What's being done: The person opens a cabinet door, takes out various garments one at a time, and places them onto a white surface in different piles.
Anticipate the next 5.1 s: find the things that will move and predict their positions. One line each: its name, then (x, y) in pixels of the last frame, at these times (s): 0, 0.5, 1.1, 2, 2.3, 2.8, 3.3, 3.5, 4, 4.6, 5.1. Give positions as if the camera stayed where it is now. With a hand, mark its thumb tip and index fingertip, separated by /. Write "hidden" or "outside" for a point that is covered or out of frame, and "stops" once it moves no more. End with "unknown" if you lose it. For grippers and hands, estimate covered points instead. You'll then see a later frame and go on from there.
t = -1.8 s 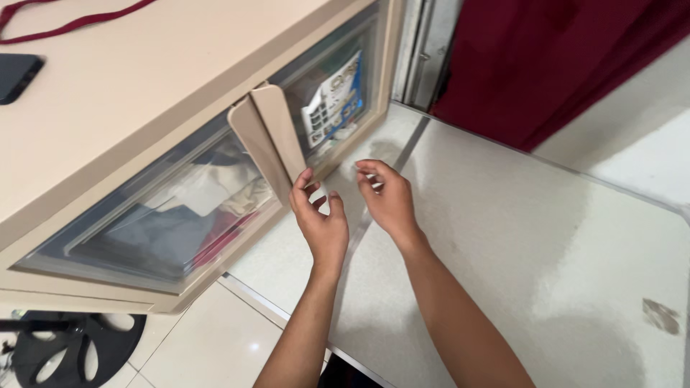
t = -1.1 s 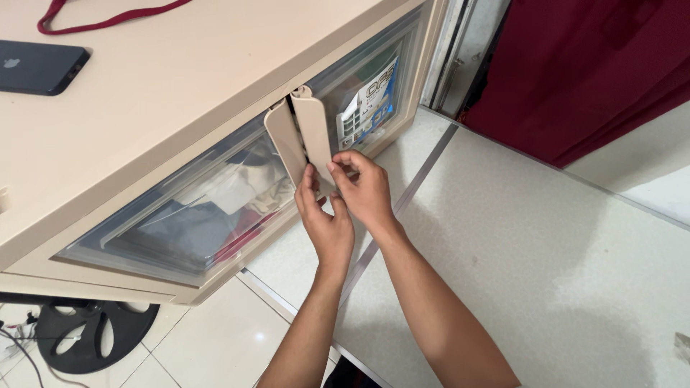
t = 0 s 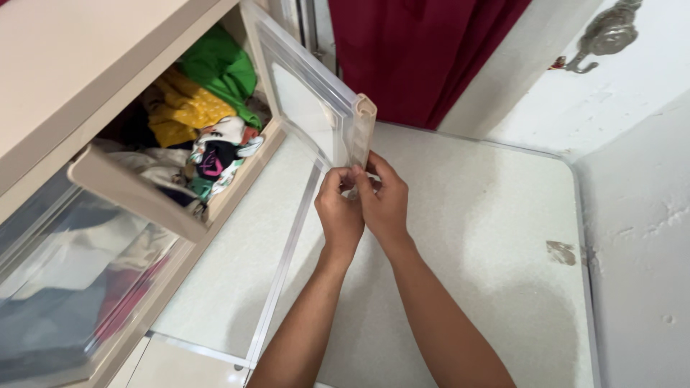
clear cabinet door with paper label: (309, 95) (330, 83) stops
yellow dotted garment: (183, 108) (183, 108) (183, 108) (185, 118) (183, 120) (205, 112) (224, 119) (211, 125) (186, 110) (201, 113) (276, 168)
green garment: (223, 68) (223, 68) (223, 68) (223, 68) (216, 77) (224, 82) (236, 96) (218, 104) stops
tan garment with black spots: hidden hidden hidden hidden hidden (135, 123) (168, 141) (150, 134) (170, 142) (209, 144) (220, 149)
white garment with red and black print: (226, 133) (226, 133) (226, 133) (226, 142) (218, 147) hidden hidden hidden hidden (199, 164) (216, 171)
left hand: (363, 178)/(355, 175) (392, 159)/(394, 133) (351, 152)/(352, 126) (215, 135)/(172, 124) (203, 138)/(196, 129) (228, 137)/(216, 122) (256, 159)/(257, 159) (217, 166)/(209, 159) (219, 138)/(196, 130) (256, 137)/(249, 133) (321, 184)/(312, 205)
right hand: (355, 168)/(360, 149) (399, 123)/(406, 119) (361, 121)/(354, 125) (219, 148)/(212, 112) (215, 147)/(212, 125) (236, 145)/(238, 131) (295, 158)/(282, 132) (247, 149)/(234, 120) (223, 155)/(225, 97) (255, 165)/(265, 114) (322, 229)/(327, 168)

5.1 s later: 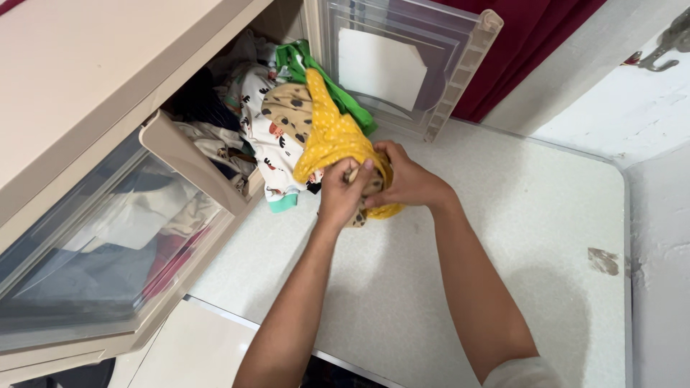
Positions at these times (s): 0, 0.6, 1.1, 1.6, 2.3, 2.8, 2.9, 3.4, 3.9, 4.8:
yellow dotted garment: (334, 140) (337, 156) (391, 174) stops
green garment: (321, 84) (321, 84) (321, 84) (321, 84) (321, 84) (321, 84) (321, 84) (321, 84) (297, 84) (331, 113)
tan garment with black spots: (293, 113) (355, 214) stops
white garment with red and black print: (270, 140) (259, 110) (256, 96) (299, 95) (349, 174) (311, 197) stops
white animal-print garment with mint trim: (282, 200) (282, 200) (282, 200) (282, 200) (282, 200) (282, 200) (282, 200) (255, 103) (268, 132) (268, 132)
left hand: (370, 161)/(358, 182) (300, 148)/(292, 157) (272, 124)/(266, 122) (290, 98)/(299, 104) (340, 185)/(340, 183) (304, 153)/(303, 155) (286, 148)/(280, 140) (271, 135)/(269, 130) (302, 136)/(298, 108) (317, 152)/(303, 110)
right hand: (365, 207)/(375, 147) (335, 146)/(342, 115) (287, 147)/(284, 96) (315, 116)/(319, 102) (356, 174)/(347, 159) (332, 158)/(334, 154) (320, 144)/(321, 139) (282, 135)/(287, 131) (308, 116)/(319, 97) (364, 146)/(367, 149)

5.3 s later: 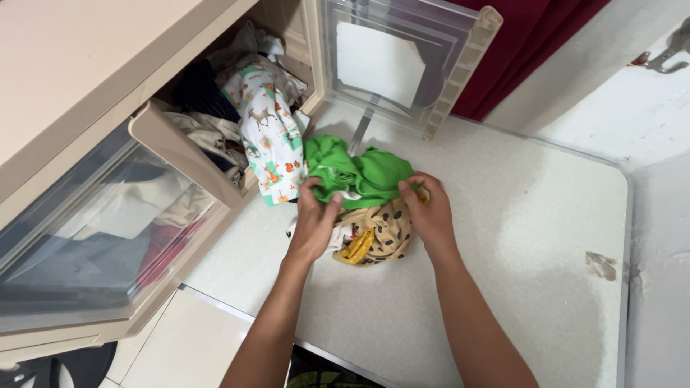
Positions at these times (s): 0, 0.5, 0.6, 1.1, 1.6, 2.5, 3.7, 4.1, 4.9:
yellow dotted garment: (359, 246) (387, 248) (391, 249) hidden hidden (551, 158) (587, 148) (569, 169) (549, 164)
green garment: (356, 175) (365, 164) (375, 160) (408, 210) (444, 203) (632, 165) (637, 168) (638, 169) (611, 174)
tan garment with black spots: (383, 232) (392, 230) (387, 235) (367, 219) hidden hidden (573, 226) (568, 225) (563, 220)
white garment with red and black print: (339, 235) (364, 240) (366, 234) (397, 168) (445, 157) (650, 127) (663, 135) (575, 205) (562, 199)
left hand: (339, 195)/(320, 183) (370, 197)/(350, 165) (378, 199)/(369, 173) (393, 218)/(369, 187) (431, 204)/(425, 190) (617, 172)/(604, 144) (597, 180)/(611, 141) (569, 187)/(580, 151) (404, 151)/(412, 132)
right hand: (402, 182)/(407, 181) (422, 175)/(401, 169) (433, 175)/(407, 168) (427, 212)/(453, 175) (466, 209)/(484, 178) (662, 174)/outside (624, 177)/(665, 162) (616, 179)/(656, 164) (432, 145)/(441, 133)

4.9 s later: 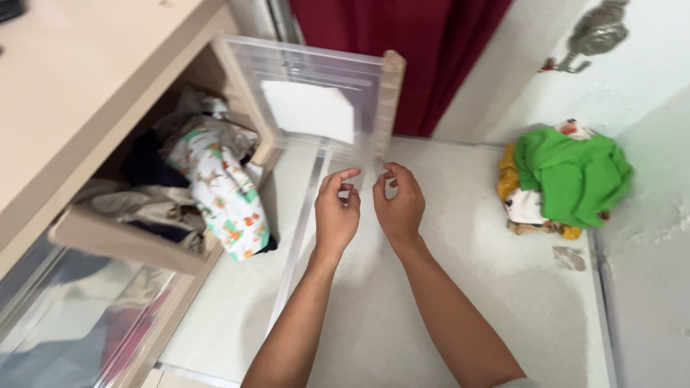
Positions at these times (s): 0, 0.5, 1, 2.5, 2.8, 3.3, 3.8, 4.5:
white animal-print garment with mint trim: (223, 189) (223, 189) (213, 165) (223, 190) (229, 187) (264, 229) (267, 230) (214, 283)
navy pinstriped garment bundled with other clothes: (149, 164) (149, 164) (149, 164) (149, 164) (149, 164) (149, 164) (149, 164) (162, 169)
left hand: (354, 191)/(358, 171) (266, 203)/(264, 186) (220, 192)/(180, 184) (241, 206)/(208, 201) (230, 196)/(218, 187) (275, 178)/(281, 163) (284, 210)/(281, 202) (194, 187)/(187, 173)
right hand: (381, 178)/(386, 167) (288, 187)/(290, 173) (225, 186)/(229, 162) (245, 192)/(246, 169) (231, 191)/(237, 172) (279, 148)/(283, 153) (286, 194)/(284, 179) (220, 192)/(204, 169)

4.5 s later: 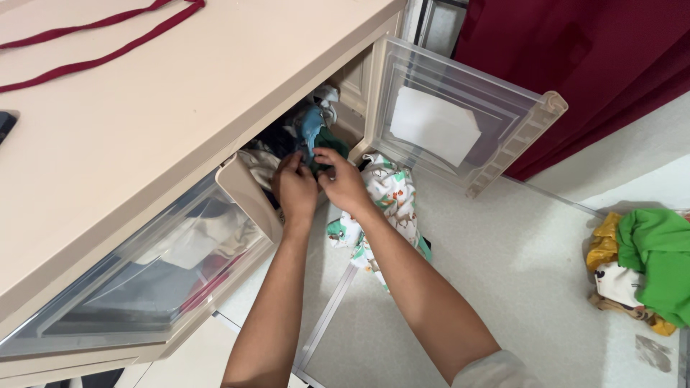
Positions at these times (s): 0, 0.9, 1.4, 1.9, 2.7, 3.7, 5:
navy pinstriped garment bundled with other clothes: (280, 140) (341, 146) (350, 160) (375, 190) (417, 186) (411, 228) (452, 261)
left hand: (302, 165)/(300, 151) (344, 190)/(355, 185) (350, 168)/(346, 157) (378, 244)/(387, 229) (378, 215)/(374, 199) (381, 231)/(370, 214) (446, 276)/(436, 233)
right hand: (324, 177)/(317, 151) (379, 154)/(372, 136) (376, 173)/(375, 170) (407, 175)/(403, 175) (465, 189)/(493, 140) (433, 227)/(445, 188) (458, 259)/(475, 216)

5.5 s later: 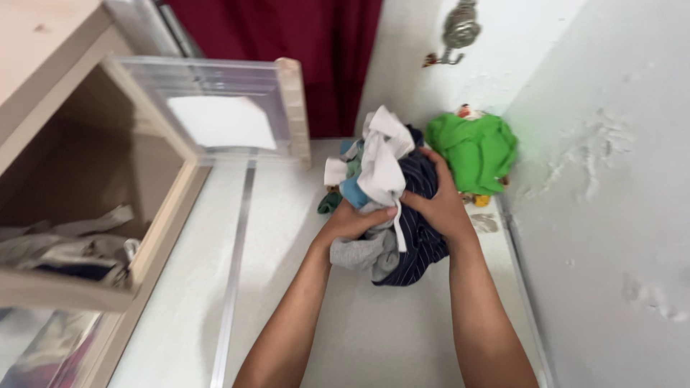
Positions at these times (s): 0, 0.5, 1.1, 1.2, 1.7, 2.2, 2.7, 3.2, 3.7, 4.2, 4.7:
navy pinstriped garment bundled with other clothes: (388, 199) (467, 130) (473, 115) (477, 115) (468, 124) (473, 118) (471, 126) (478, 119) (376, 178) stops
left hand: (394, 212)/(378, 175) (445, 103)/(430, 91) (464, 130)/(447, 105) (462, 122)/(445, 111) (439, 123)/(402, 114) (470, 112)/(474, 89) (458, 123)/(459, 98) (394, 151)/(397, 136) (236, 204)/(235, 192) (46, 312)/outside (8, 324)/outside
right hand: (399, 194)/(421, 150) (505, 106)/(527, 100) (500, 83)/(506, 63) (490, 79)/(496, 59) (467, 101)/(484, 86) (493, 106)/(501, 87) (469, 114)/(484, 97) (419, 133)/(428, 110) (253, 172)/(244, 165) (78, 273)/(62, 255) (39, 290)/(35, 279)

